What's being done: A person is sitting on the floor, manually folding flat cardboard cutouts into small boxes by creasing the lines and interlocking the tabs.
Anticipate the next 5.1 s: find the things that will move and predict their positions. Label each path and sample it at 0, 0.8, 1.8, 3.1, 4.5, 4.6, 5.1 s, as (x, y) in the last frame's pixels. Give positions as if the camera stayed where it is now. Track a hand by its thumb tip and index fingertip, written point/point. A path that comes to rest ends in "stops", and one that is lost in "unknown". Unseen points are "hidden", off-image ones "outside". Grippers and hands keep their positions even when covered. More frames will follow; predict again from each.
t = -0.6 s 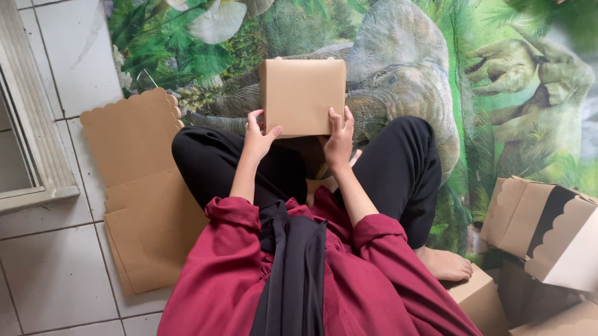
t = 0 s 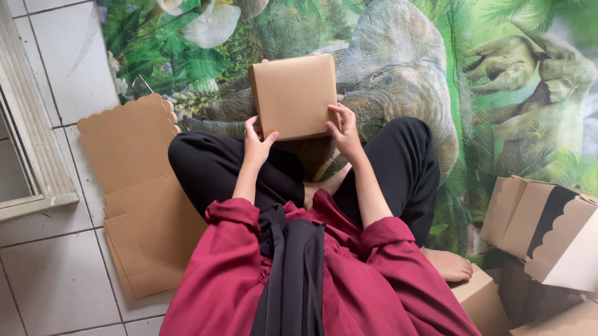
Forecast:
left hand: (277, 132)/(256, 116) (278, 133)/(257, 117) (272, 127)/(259, 116) stops
right hand: (326, 122)/(332, 107) (340, 116)/(338, 118) (340, 113)/(343, 106) (328, 137)/(333, 123) (323, 128)/(335, 103) stops

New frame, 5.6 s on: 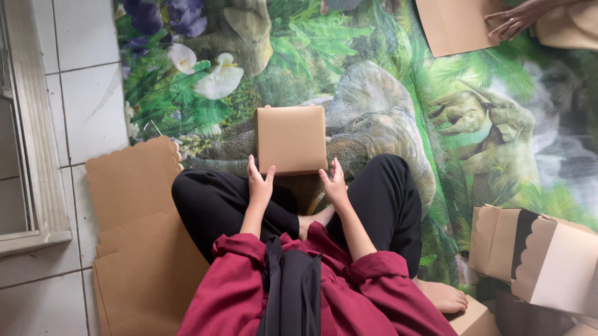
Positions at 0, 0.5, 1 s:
right hand: (320, 171)/(335, 158) (326, 161)/(339, 154) (310, 177)/(315, 153)

